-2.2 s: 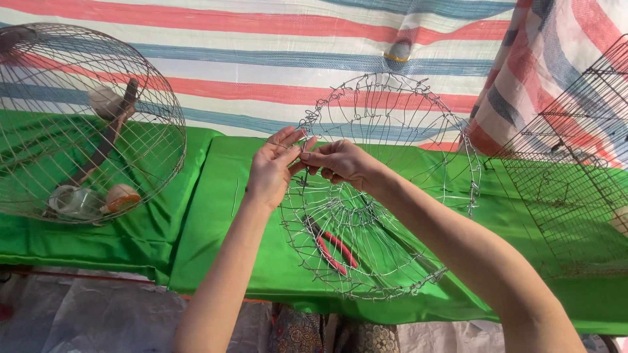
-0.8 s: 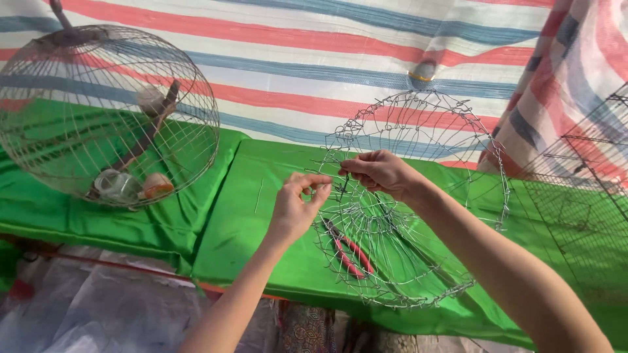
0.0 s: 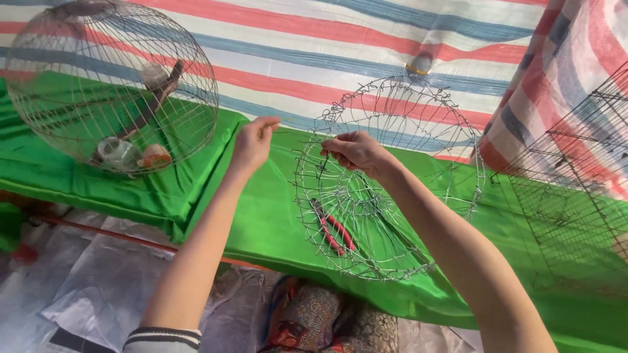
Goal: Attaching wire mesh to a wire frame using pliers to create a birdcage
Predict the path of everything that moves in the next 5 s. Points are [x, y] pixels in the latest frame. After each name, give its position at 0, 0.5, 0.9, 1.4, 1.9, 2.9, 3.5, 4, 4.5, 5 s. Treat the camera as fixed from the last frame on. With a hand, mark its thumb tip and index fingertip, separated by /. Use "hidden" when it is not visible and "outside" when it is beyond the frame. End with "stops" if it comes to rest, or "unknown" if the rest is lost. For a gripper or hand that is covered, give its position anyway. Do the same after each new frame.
left hand: [270, 132]/[282, 123] [283, 139]/[288, 139] [298, 133]/[306, 142] [285, 135]/[285, 137] [296, 149]/[284, 146] [300, 128]/[303, 142] [303, 132]/[309, 143] [300, 141]/[302, 145] [309, 147]/[302, 144] [318, 152]/[310, 163]

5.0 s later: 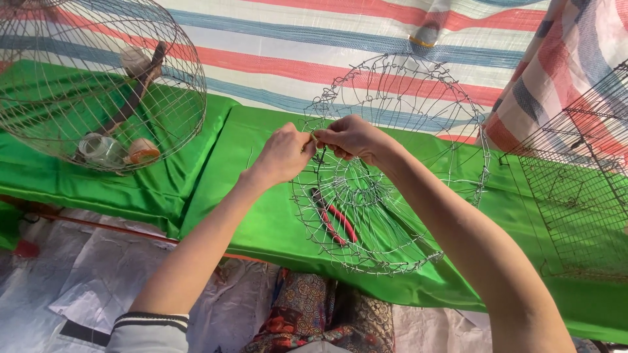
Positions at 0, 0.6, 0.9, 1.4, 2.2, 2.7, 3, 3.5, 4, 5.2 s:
long thin silver wire strand: hidden hidden [406, 167] [391, 163] [386, 158] [384, 161] [393, 168] stops
left hand: [316, 144]/[308, 156] [324, 151]/[310, 151] [327, 151]/[314, 147] [310, 146]/[296, 144] [309, 136]/[302, 144] [310, 138]/[306, 148] [312, 137]/[307, 149] [306, 134]/[303, 146] [301, 134]/[300, 144] [306, 134]/[310, 147]
right hand: [318, 134]/[321, 147] [369, 129]/[370, 129] [444, 189]/[441, 165] [455, 170]/[466, 173] [461, 167]/[462, 162] [460, 177]/[460, 152] [364, 208]/[363, 195] [342, 152]/[317, 129] [338, 153]/[314, 130] [417, 180]/[428, 181]

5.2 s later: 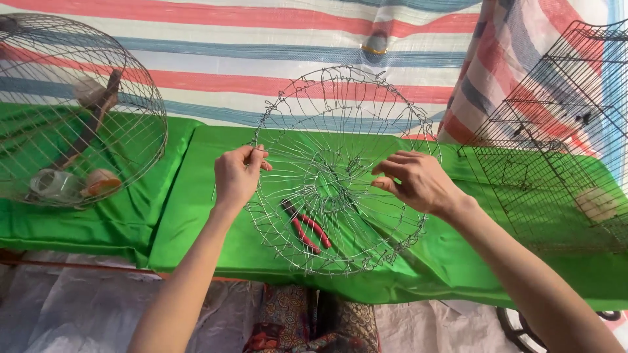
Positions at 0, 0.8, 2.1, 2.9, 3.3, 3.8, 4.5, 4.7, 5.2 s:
long thin silver wire strand: [348, 173] [345, 160] [349, 161] [351, 167] [354, 163] [351, 150] [347, 158] [346, 155] [340, 151]
left hand: [261, 148]/[268, 160] [260, 145]/[269, 157] [262, 144]/[269, 152] [258, 148]/[256, 129] [267, 140]/[271, 139] [266, 142]/[270, 140] [262, 156]/[263, 150] [268, 169]/[260, 155] [282, 169]/[264, 152]
right hand: [368, 182]/[382, 181] [368, 163]/[396, 179] [281, 159]/[266, 145] [268, 159]/[261, 157] [274, 158]/[271, 160] [288, 153]/[284, 157] [272, 153]/[274, 158] [274, 157]/[277, 162] [269, 147]/[278, 157]

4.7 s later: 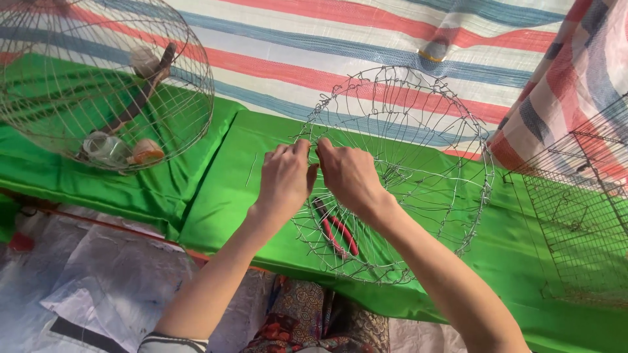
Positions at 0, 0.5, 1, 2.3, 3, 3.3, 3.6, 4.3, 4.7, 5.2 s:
long thin silver wire strand: [398, 167] [393, 161] [396, 163] [389, 171] [377, 168] [382, 169] [383, 170] [377, 169] [375, 171] [378, 176]
left hand: [314, 168]/[308, 152] [327, 169]/[312, 149] [325, 163]/[311, 148] [298, 138]/[303, 151] [300, 132]/[300, 151] [314, 129]/[312, 152] [320, 139]/[309, 155] [314, 139]/[308, 153] [318, 154]/[303, 153] [309, 158]/[308, 140]
right hand: [324, 157]/[326, 163] [322, 146]/[328, 158] [309, 143]/[316, 150] [279, 118]/[289, 130] [394, 165]/[393, 181] [417, 177]/[419, 192] [414, 178]/[424, 203] [472, 168]/[485, 144] [462, 173]/[494, 152] [472, 183]/[489, 156]

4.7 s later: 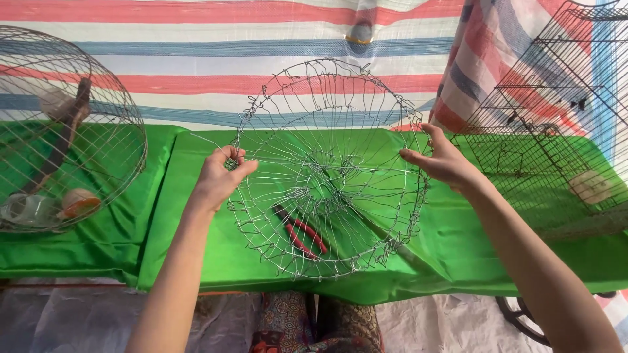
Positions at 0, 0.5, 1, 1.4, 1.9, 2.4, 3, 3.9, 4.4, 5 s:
unfinished round wire birdcage frame: [329, 169] [330, 174] [332, 176] [333, 180] [323, 180] [326, 177] [325, 173] [329, 172] [328, 170] [330, 175]
long thin silver wire strand: [319, 169] [322, 172] [326, 177] [333, 185] [328, 182] [333, 185] [326, 177] [332, 170] [333, 169] [341, 177]
left hand: [257, 165]/[242, 167] [248, 171]/[242, 154] [255, 168]/[255, 158] [244, 185]/[258, 168] [237, 161]/[247, 163] [247, 162]/[254, 157] [240, 165]/[244, 166] [246, 168]/[248, 174] [253, 168]/[246, 172] [252, 168]/[251, 172]
right hand: [397, 152]/[425, 124] [410, 159]/[422, 129] [382, 136]/[400, 91] [212, 162]/[208, 160] [226, 149]/[234, 162] [240, 183]/[242, 186] [300, 172]/[297, 163] [388, 169]/[396, 175] [387, 169]/[399, 176] [249, 164]/[254, 167]

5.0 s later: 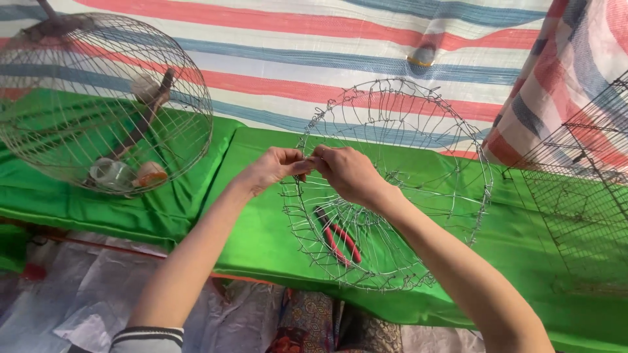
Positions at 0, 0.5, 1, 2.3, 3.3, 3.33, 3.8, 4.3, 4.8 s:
right hand: [314, 162]/[316, 165] [321, 152]/[324, 169] [329, 167]/[337, 120] [340, 178]/[339, 182] [325, 169]/[326, 189] [326, 168]/[327, 188] [326, 167]/[329, 188] [350, 180]/[350, 176] [353, 179]/[350, 172]

